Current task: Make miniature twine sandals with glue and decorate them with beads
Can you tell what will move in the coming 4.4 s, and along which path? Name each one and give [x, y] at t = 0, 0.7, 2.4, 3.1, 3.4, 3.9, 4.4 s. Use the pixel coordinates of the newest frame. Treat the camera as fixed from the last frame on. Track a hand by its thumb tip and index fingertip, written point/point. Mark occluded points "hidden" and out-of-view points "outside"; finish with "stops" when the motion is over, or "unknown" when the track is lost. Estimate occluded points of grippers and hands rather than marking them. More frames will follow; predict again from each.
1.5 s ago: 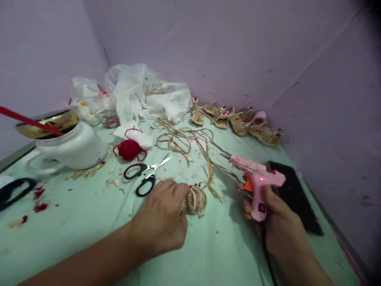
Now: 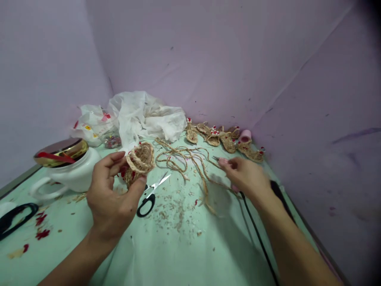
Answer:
miniature twine sandal: [138, 163] [141, 168] hidden [163, 189] [163, 188] [163, 188] [159, 183]
bunch of loose twine strands: [186, 160] [184, 152] [191, 141] stops
left hand: [145, 175]/[124, 154] [140, 176]/[131, 160] unknown

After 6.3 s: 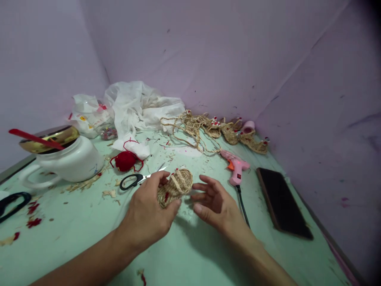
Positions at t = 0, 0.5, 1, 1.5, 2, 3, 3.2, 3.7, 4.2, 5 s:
miniature twine sandal: [174, 188] [189, 201] [192, 205] [189, 210] [184, 212] [190, 216] [190, 219] [192, 217] [193, 214] [197, 211]
left hand: [174, 198]/[169, 177] [187, 203]/[177, 178] [192, 207]/[183, 191] [182, 208]/[179, 186] [173, 192]/[175, 193] [179, 207]/[180, 212] [185, 202]/[186, 204] [179, 204]/[181, 209] [155, 173]/[154, 179] [122, 157]/[134, 155]
right hand: [194, 205]/[200, 178] [196, 198]/[196, 181] [198, 198]/[200, 178] [201, 201]/[203, 195] [226, 191]/[231, 213] [196, 210]/[196, 181] [195, 210]/[188, 182] [197, 212]/[190, 180] [192, 214]/[195, 176] [222, 188]/[219, 182]

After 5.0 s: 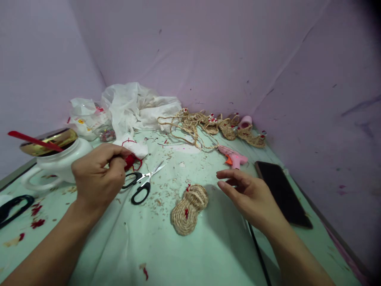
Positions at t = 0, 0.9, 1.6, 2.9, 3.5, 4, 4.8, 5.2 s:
miniature twine sandal: [188, 209] [188, 209] [188, 209] [188, 209] [188, 209] [188, 209] [188, 209] [194, 203]
left hand: [120, 156]/[131, 154] [183, 202]/[177, 194] [200, 208]/[191, 221] [191, 218]/[185, 238] [197, 210]/[191, 226] [211, 251]/[195, 254] [178, 201]/[179, 206] [181, 204]/[181, 206]
right hand: [219, 182]/[217, 177] [185, 204]/[179, 201] [199, 205]/[199, 215] [190, 215]/[184, 218] [201, 211]/[195, 217] [205, 206]/[206, 221] [215, 218]/[226, 228] [204, 193]/[201, 183]

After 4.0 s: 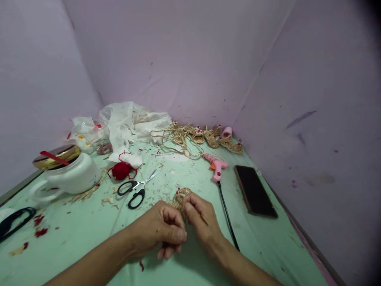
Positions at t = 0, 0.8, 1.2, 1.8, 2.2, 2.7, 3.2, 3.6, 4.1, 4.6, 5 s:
miniature twine sandal: [180, 205] [180, 205] [181, 204] [176, 205] [177, 202] [184, 200] [188, 194] [185, 196] [184, 188] [186, 194] [181, 205]
left hand: [188, 230]/[180, 238] [168, 202]/[170, 207] [171, 204]/[171, 207] [170, 203]/[175, 196] [171, 203]/[172, 196] [174, 200]/[172, 190] [173, 199]/[171, 192] [179, 205]/[170, 187] [181, 200]/[175, 184] [181, 206]/[177, 180] [174, 205]/[178, 184]
right hand: [188, 202]/[189, 214] [199, 214]/[207, 221] [190, 195]/[188, 186] [186, 200]/[185, 198] [188, 200]/[183, 191] [193, 204]/[185, 191] [189, 206]/[183, 193] [188, 202]/[184, 195] [191, 192]/[186, 184] [190, 188]/[187, 185] [184, 199]/[185, 191]

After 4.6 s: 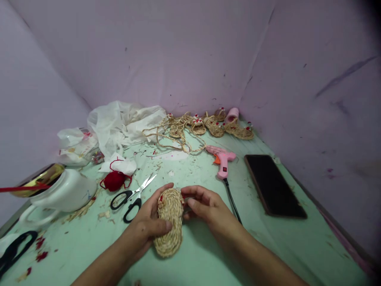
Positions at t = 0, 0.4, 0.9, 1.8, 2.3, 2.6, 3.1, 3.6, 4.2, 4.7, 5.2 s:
miniature twine sandal: [170, 221] [167, 229] [168, 234] [165, 248] [166, 250] [165, 237] [167, 236] [161, 245] [175, 222] stops
left hand: [174, 225]/[173, 186] [166, 224]/[172, 194] [168, 217]/[173, 210] [170, 220]/[170, 225] [170, 222]/[169, 229] [171, 223]/[171, 212] [157, 226]/[158, 232] [154, 213]/[155, 222] [169, 218]/[171, 220] [163, 216]/[168, 209] [162, 213]/[166, 216]
right hand: [184, 201]/[182, 194] [177, 216]/[180, 203] [174, 216]/[179, 212] [173, 222]/[176, 216] [170, 227]/[169, 213] [176, 215]/[179, 205] [171, 232]/[169, 215] [170, 231]/[172, 211] [186, 204]/[188, 195] [187, 212]/[176, 204] [184, 212]/[184, 215]

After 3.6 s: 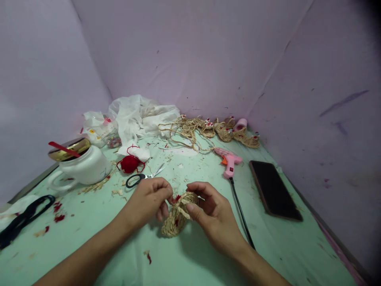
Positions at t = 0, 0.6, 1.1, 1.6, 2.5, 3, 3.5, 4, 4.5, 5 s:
miniature twine sandal: [179, 214] [186, 203] [185, 204] [184, 205] [183, 206] [183, 205] [184, 206] [183, 205] [183, 209] [183, 208]
left hand: [172, 190]/[171, 198] [181, 200]/[181, 203] [174, 199]/[180, 193] [173, 196]/[177, 199] [180, 192]/[182, 195] [179, 190]/[183, 196] [178, 193]/[184, 189] [180, 189]/[184, 190] [183, 188]/[183, 194] [182, 187]/[181, 192]
right hand: [188, 204]/[189, 190] [198, 189]/[200, 183] [196, 198]/[188, 189] [194, 197]/[194, 199] [191, 190]/[187, 190] [191, 191]/[187, 190] [195, 193]/[189, 190] [194, 192]/[188, 190] [188, 189]/[189, 198] [193, 184]/[191, 190]

